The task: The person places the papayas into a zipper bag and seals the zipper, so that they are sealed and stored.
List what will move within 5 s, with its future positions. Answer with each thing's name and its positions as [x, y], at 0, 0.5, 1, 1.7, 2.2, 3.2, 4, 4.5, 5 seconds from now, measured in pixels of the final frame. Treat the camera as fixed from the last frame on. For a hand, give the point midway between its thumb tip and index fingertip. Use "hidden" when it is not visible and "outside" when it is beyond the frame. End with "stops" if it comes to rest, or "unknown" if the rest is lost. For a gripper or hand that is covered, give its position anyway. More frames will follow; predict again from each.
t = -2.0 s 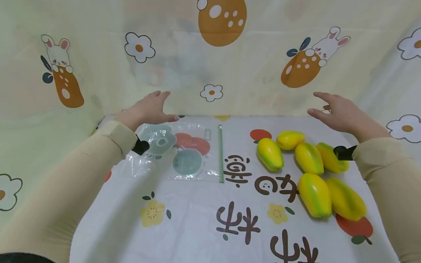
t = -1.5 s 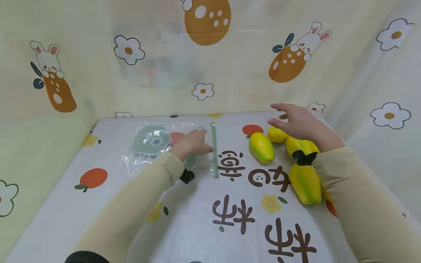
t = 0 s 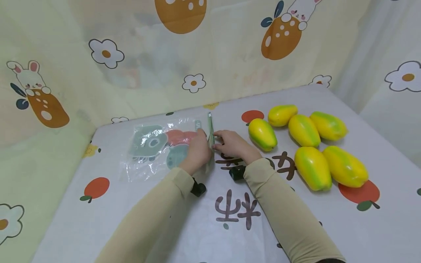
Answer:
left hand: [214, 141] [214, 143] [198, 139] [204, 150] [212, 156] [211, 158] [211, 160] stops

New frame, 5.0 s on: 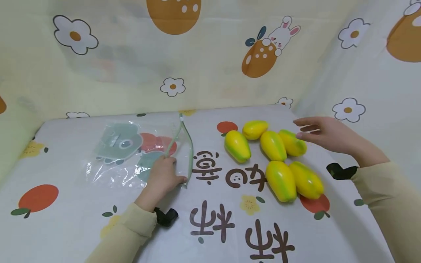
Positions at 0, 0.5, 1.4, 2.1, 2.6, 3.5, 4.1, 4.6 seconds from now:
yellow-green papaya: [307, 180] [307, 180] [309, 181] [320, 153] [264, 131] [199, 141] [190, 143] [185, 141]
right hand: [298, 131] [316, 165] [316, 179] [329, 153] [272, 131] [207, 138] [201, 138] [199, 137]

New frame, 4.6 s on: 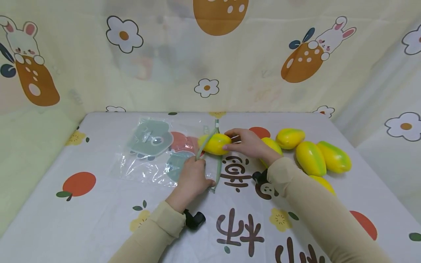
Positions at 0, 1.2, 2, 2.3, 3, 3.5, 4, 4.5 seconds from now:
yellow-green papaya: [215, 144] [204, 140] [195, 139] [200, 141] stops
yellow-green papaya: [322, 186] [322, 186] [322, 186] [322, 186] [322, 186] [322, 186] [329, 202] [330, 177]
right hand: [230, 140] [222, 142] [219, 141] [233, 140] [321, 156] [322, 177] [318, 184] [325, 161]

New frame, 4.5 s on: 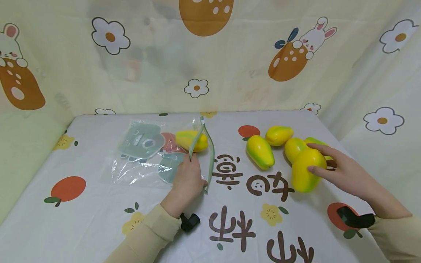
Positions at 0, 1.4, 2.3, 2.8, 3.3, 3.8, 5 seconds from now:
yellow-green papaya: [308, 170] [224, 142] [207, 142] [200, 144] [203, 143] [204, 144] [185, 141]
right hand: [310, 156] [241, 144] [224, 144] [217, 144] [217, 144] [219, 145] [227, 148]

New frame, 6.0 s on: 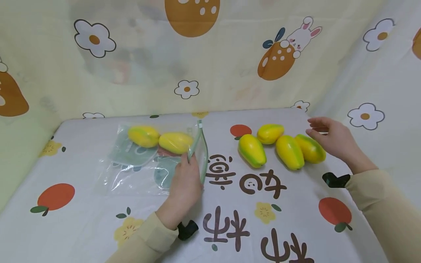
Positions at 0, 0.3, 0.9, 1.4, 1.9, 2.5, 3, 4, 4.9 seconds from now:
yellow-green papaya: [310, 148] [310, 148] [310, 148] [312, 148] [317, 146] [326, 140] [293, 127] [211, 159] [204, 156]
left hand: [204, 169] [204, 169] [204, 169] [204, 169] [204, 169] [204, 168] [204, 169] [204, 168] [200, 161]
right hand: [310, 126] [318, 133] [318, 143] [321, 145] [327, 143] [337, 137] [303, 127] [219, 155] [213, 153]

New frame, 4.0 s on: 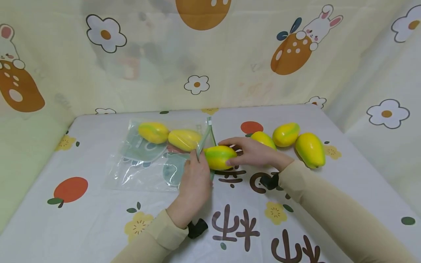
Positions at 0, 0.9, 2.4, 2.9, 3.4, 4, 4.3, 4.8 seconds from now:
clear printed zipper bag: [162, 153] [164, 152] [170, 150] stops
yellow-green papaya: [220, 157] [214, 154] [197, 153] [180, 154] stops
yellow-green papaya: [310, 150] [310, 150] [310, 150] [310, 150] [310, 150] [310, 150] [314, 150] [321, 149]
right hand: [229, 153] [222, 150] [214, 152] [209, 153] [247, 146] [317, 129] [311, 135] [324, 135]

